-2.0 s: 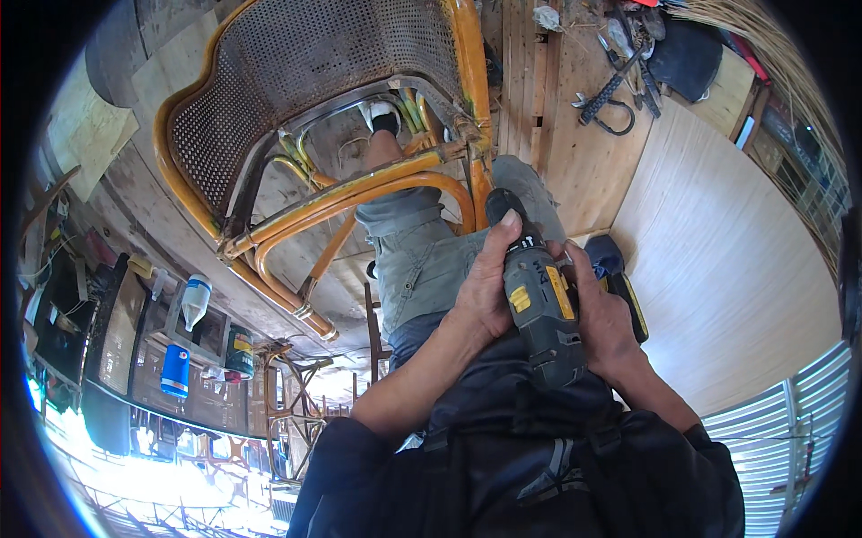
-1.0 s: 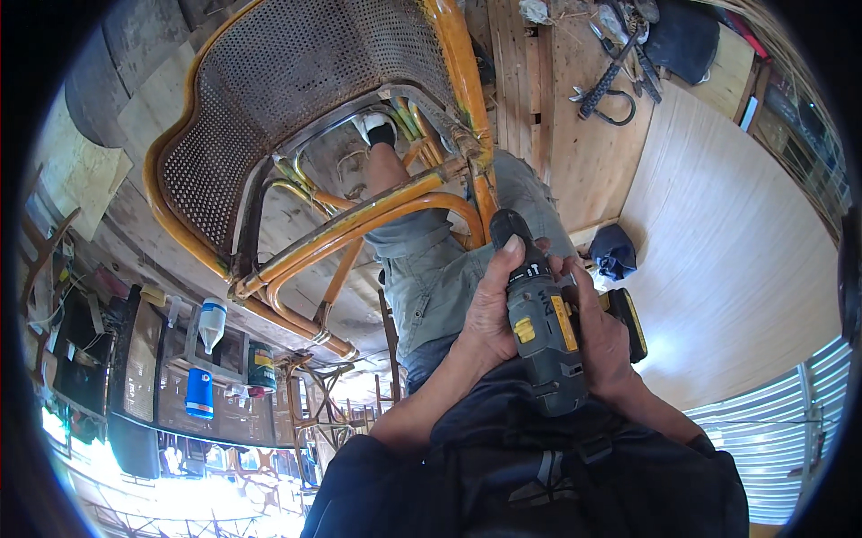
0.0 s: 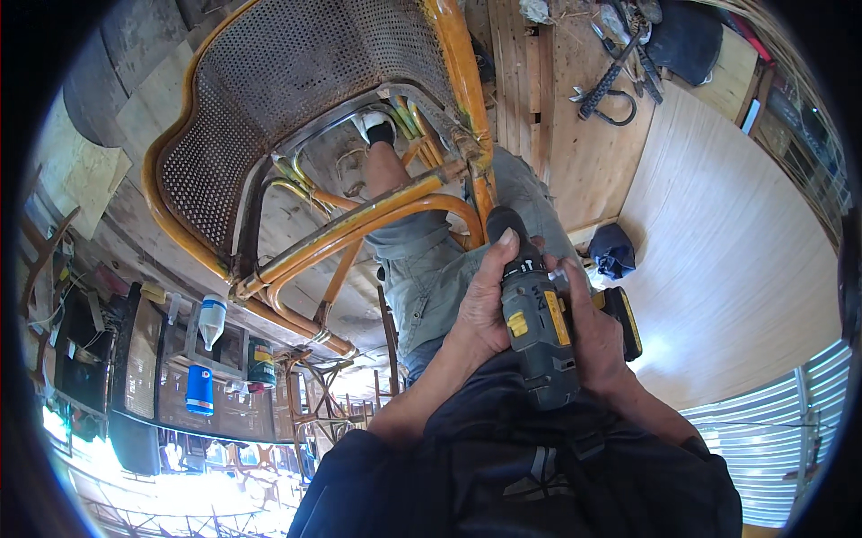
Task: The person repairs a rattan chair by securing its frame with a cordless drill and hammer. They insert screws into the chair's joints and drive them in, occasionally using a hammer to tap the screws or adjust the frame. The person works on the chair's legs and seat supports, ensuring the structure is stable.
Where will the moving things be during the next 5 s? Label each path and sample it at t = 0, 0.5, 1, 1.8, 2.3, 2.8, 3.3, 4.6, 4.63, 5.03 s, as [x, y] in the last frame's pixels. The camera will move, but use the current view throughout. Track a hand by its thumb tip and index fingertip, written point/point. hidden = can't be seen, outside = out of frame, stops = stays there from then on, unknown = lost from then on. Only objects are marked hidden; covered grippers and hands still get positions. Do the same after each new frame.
black and yellow cordless drill: [537, 319] [531, 305] [535, 298] [558, 304] [607, 284] [635, 181] [616, 152] stops
left hand: [504, 232]/[541, 244] [495, 222]/[536, 237] [498, 217]/[538, 232] [517, 225]/[557, 249] [564, 239]/[571, 242] [421, 220]/[399, 202] [346, 176]/[332, 179] [345, 169]/[327, 171] stops
right hand: [553, 332]/[575, 261] [552, 322]/[570, 254] [553, 319]/[571, 250] [563, 315]/[592, 249] [588, 304]/[631, 247] [611, 198]/[645, 192] [597, 150]/[623, 171] [476, 198]/[486, 156] [478, 201]/[490, 159] [485, 197]/[494, 155]

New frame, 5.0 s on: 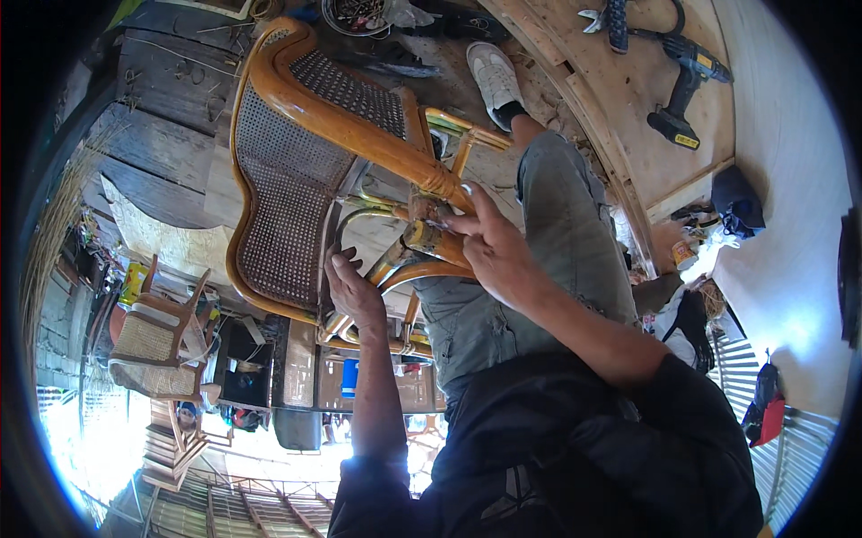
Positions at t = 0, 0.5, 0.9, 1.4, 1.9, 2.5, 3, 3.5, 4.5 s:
left hand: [335, 257]/[340, 245] [341, 259]/[341, 246] [348, 265]/[341, 247] [343, 270]/[336, 248] [356, 278]/[324, 284] [332, 294]/[327, 308] [353, 297]/[340, 303] [367, 300]/[337, 300] [368, 269]/[348, 252]
right hand: [476, 237]/[474, 180] [495, 164]/[489, 120] [525, 50]/[499, 28] [541, 54]/[522, 30] [423, 119]/[422, 92] [354, 130]/[360, 92] [379, 106]/[382, 68] [383, 107]/[392, 87] [385, 106]/[394, 78]

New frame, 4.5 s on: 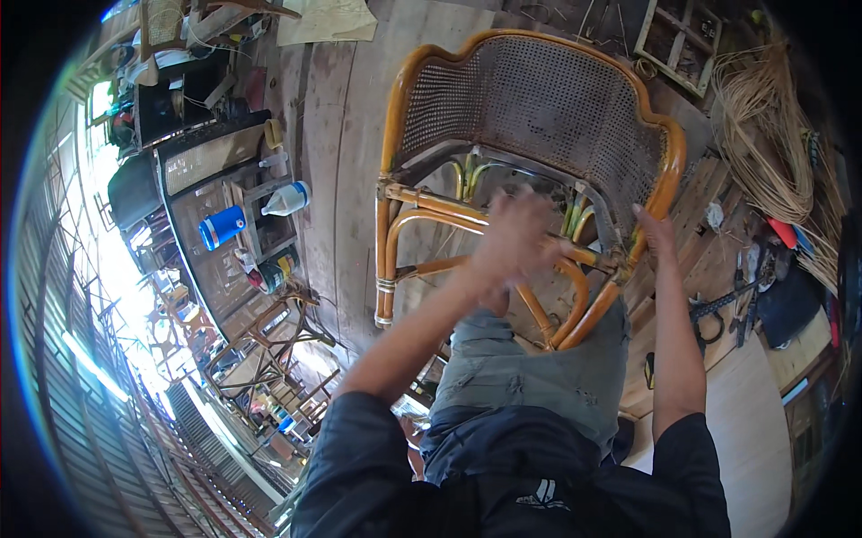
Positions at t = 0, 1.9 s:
orange rattan chair with woven back: [519, 175] [378, 113]
left hand: [560, 238]/[545, 208] [363, 259]/[372, 245]
right hand: [638, 208]/[644, 203] [152, 175]/[111, 130]

